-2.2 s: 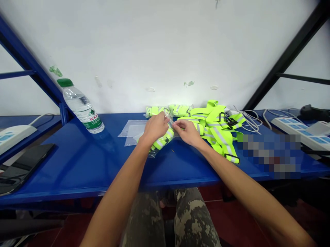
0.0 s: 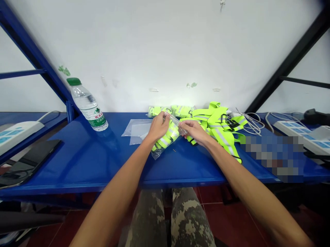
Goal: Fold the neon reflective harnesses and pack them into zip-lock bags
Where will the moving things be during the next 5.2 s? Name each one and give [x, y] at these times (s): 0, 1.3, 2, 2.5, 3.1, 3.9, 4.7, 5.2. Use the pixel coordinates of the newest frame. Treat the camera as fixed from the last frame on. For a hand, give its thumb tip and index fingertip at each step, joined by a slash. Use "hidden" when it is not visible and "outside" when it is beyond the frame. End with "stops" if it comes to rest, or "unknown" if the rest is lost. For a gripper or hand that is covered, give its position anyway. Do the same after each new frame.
left hand: [169, 115]/[169, 120] [175, 117]/[174, 121] [177, 120]/[177, 122] [178, 122]/[178, 125] [177, 121]/[176, 125] [169, 117]/[170, 120] [165, 116]/[166, 119] [166, 116]/[168, 119]
right hand: [177, 124]/[179, 129] [177, 125]/[179, 126] [177, 125]/[180, 119] [178, 125]/[180, 120] [178, 127]/[183, 122] [179, 124]/[182, 123] [179, 123]/[181, 128] [178, 124]/[180, 127]

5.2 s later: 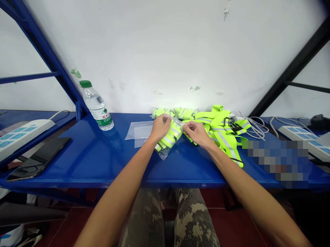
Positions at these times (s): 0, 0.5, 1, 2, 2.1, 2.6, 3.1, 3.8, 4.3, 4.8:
zip-lock bag with folded neon harness: [170, 136] [171, 137] [174, 140] [176, 141] [176, 141] [177, 141] [178, 140] [180, 127] [181, 132] [182, 132]
left hand: [170, 117]/[172, 120] [173, 118]/[175, 121] [178, 121]/[179, 123] [181, 123]/[182, 125] [181, 122]/[182, 125] [178, 119]/[179, 125] [180, 120]/[181, 124] [173, 112]/[169, 120] [177, 115]/[174, 126] [176, 114]/[173, 127]

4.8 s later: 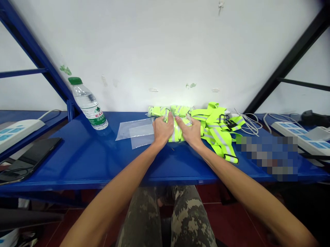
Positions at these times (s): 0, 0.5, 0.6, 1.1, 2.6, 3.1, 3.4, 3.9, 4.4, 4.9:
zip-lock bag with folded neon harness: [176, 130] [175, 125] [175, 125] [176, 125] [167, 100] [159, 109] [162, 108] stops
neon reflective harness with black buckle: [219, 138] [219, 138] [219, 138] [219, 138] [219, 138] [219, 138] [219, 138] [203, 128] [194, 128] [189, 113]
right hand: [176, 117]/[178, 122] [175, 120]/[176, 115] [175, 119]/[175, 117] [177, 117]/[176, 121] [173, 96]/[180, 96] [165, 113]/[163, 106] [173, 111]/[175, 108] [187, 129]/[188, 130] [185, 130]/[187, 112] [202, 85]/[199, 83]

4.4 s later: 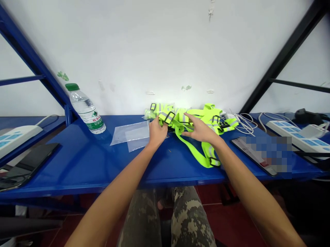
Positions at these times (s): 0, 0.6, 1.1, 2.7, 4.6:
neon reflective harness with black buckle: [190, 130] [183, 116] [179, 115] [188, 111] [183, 128]
left hand: [166, 121]/[167, 119] [151, 114]/[146, 112] [176, 124]/[166, 108] [133, 117]/[120, 111] [151, 114]/[140, 105]
right hand: [182, 132]/[183, 114] [195, 88]/[194, 86] [170, 88]/[171, 79] [228, 71]/[226, 63] [205, 94]/[204, 99]

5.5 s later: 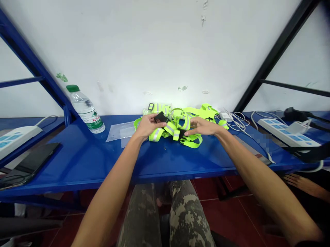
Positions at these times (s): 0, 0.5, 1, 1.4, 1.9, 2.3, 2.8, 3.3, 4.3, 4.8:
neon reflective harness with black buckle: [174, 129] [188, 104] [180, 123] [178, 131] [175, 131] [175, 131] [176, 132] [178, 133] [175, 131] [173, 136]
left hand: [169, 126]/[165, 118] [107, 72]/[96, 68] [154, 95]/[152, 99] [174, 128]/[173, 127] [172, 124]/[171, 122] [170, 125]/[167, 126] [172, 127]/[172, 126] [171, 126]/[168, 130] [173, 126]/[168, 126] [173, 126]/[169, 126]
right hand: [185, 136]/[183, 132] [254, 69]/[259, 69] [209, 86]/[204, 93] [177, 111]/[181, 116] [175, 119]/[176, 114] [179, 120]/[178, 118] [179, 121]/[180, 126] unknown

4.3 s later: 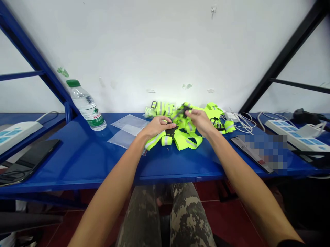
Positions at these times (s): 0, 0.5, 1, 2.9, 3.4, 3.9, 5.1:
neon reflective harness with black buckle: [179, 130] [177, 136] [175, 135] [184, 122] [183, 126] [184, 111] [184, 133]
left hand: [178, 125]/[172, 125] [177, 125]/[172, 125] [172, 125]/[173, 124] [151, 123]/[157, 124] [147, 126]/[146, 128] [150, 98]/[148, 104] [174, 150]/[173, 144]
right hand: [186, 111]/[187, 117] [178, 124]/[185, 129] [176, 127]/[187, 131] [218, 98]/[219, 98] unknown

